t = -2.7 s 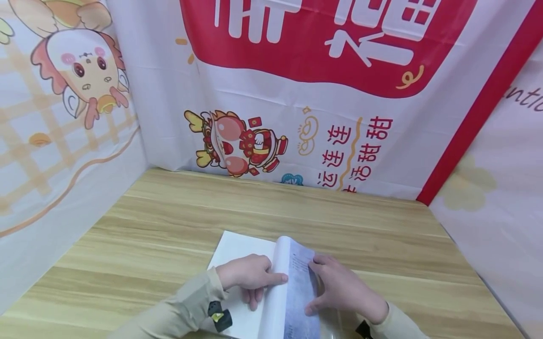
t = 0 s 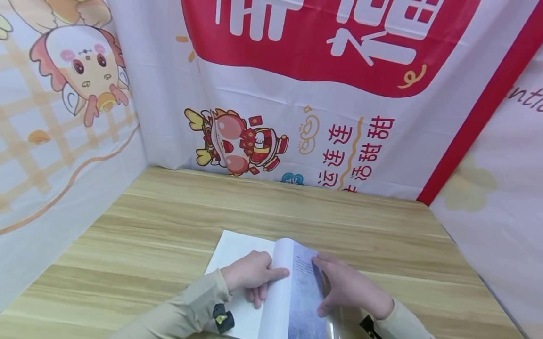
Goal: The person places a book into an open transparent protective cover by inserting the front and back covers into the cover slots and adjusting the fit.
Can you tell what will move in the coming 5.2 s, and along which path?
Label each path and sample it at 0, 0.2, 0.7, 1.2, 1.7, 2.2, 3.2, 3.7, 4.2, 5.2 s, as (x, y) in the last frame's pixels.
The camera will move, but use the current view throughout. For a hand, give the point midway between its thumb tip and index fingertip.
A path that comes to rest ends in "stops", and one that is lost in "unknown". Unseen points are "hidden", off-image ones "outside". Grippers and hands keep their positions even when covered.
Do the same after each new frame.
transparent plastic book cover: (330, 320) (330, 320) (329, 318) (331, 318) (330, 317) (328, 312) (322, 311) (323, 313) (322, 312) (324, 298)
left hand: (274, 281) (275, 282) (275, 284) (274, 287) (274, 287) (270, 294) stops

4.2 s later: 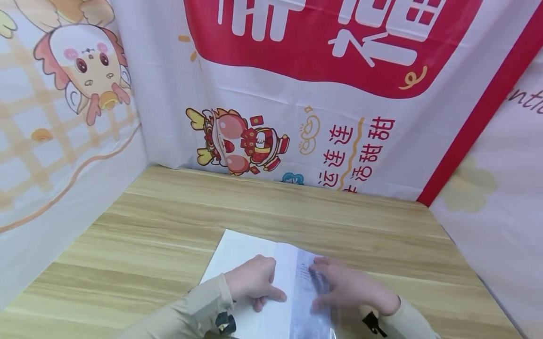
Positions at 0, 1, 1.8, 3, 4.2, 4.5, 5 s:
transparent plastic book cover: (322, 311) (324, 297) (326, 291) (321, 289) (311, 289) stops
right hand: (307, 284) (320, 255) (330, 259) (322, 254) (316, 272) stops

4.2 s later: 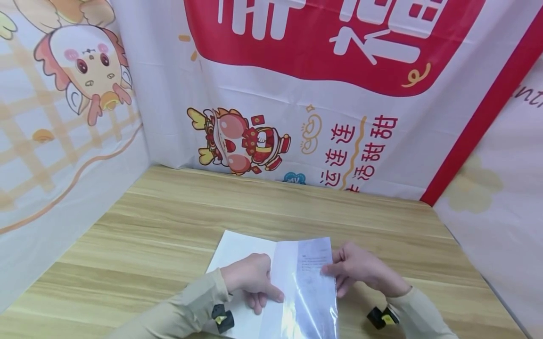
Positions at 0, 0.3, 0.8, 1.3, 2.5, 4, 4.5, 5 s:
left hand: (270, 297) (270, 297) (266, 300) (268, 298) (272, 295) (278, 289) stops
right hand: (318, 272) (317, 274) (317, 277) (317, 283) (327, 275) (315, 274) (333, 274) (333, 271)

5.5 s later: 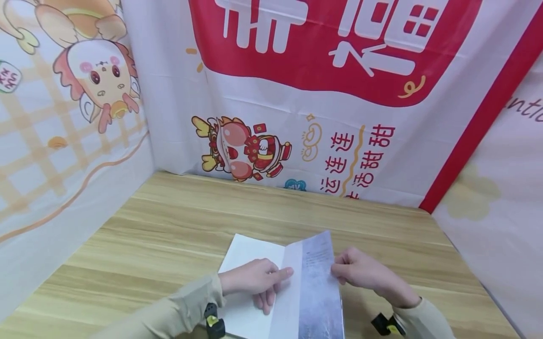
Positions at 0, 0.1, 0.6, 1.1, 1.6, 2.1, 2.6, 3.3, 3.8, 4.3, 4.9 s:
lavender paperback book: (277, 289) (276, 289) (274, 289) (273, 288) (273, 289) (273, 289) (271, 289) (269, 288) (268, 287) (261, 286) (249, 285)
transparent plastic book cover: (317, 289) (316, 289) (315, 288) (314, 290) (314, 290) (314, 291) (314, 290) (311, 290) (310, 289) (299, 288) (277, 287)
left hand: (280, 280) (279, 277) (291, 249) (311, 248) (321, 248) (323, 252) (321, 251) (318, 249) (314, 246) (305, 242) (282, 234)
right hand: (335, 276) (335, 275) (332, 272) (331, 271) (331, 271) (330, 272) (327, 270) (321, 265) (320, 263) (317, 262) (310, 269)

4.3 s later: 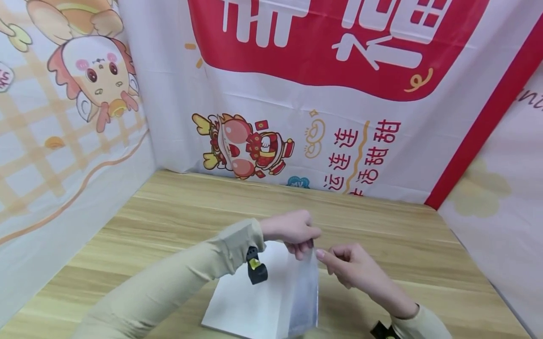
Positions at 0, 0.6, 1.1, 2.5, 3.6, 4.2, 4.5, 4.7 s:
lavender paperback book: (265, 288) (253, 287) (252, 284) (252, 280) (259, 283) (260, 283) (263, 284) (265, 285)
transparent plastic book cover: (304, 290) (281, 289) (270, 282) (252, 280) (259, 283) (260, 283) (263, 284) (265, 285)
left hand: (309, 242) (286, 234) (264, 235) (233, 247) (236, 253) (237, 255) (239, 257) (241, 258)
right hand: (322, 262) (315, 270) (312, 276) (301, 284) stops

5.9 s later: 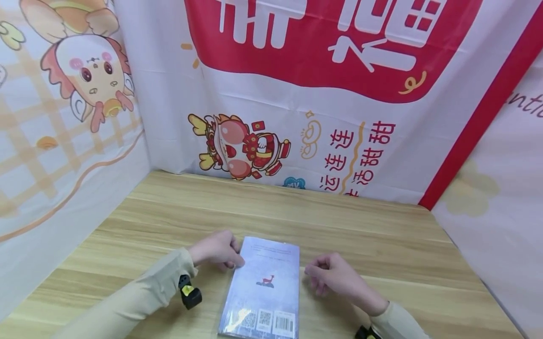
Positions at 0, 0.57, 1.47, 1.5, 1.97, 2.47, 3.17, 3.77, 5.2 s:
left hand: (237, 262) (236, 266) (236, 246) (236, 246) (234, 245) (233, 249) (238, 258) (241, 256) (247, 256)
right hand: (302, 271) (304, 266) (316, 256) (316, 256) (309, 258) (307, 258) (302, 258) (295, 255) (293, 261)

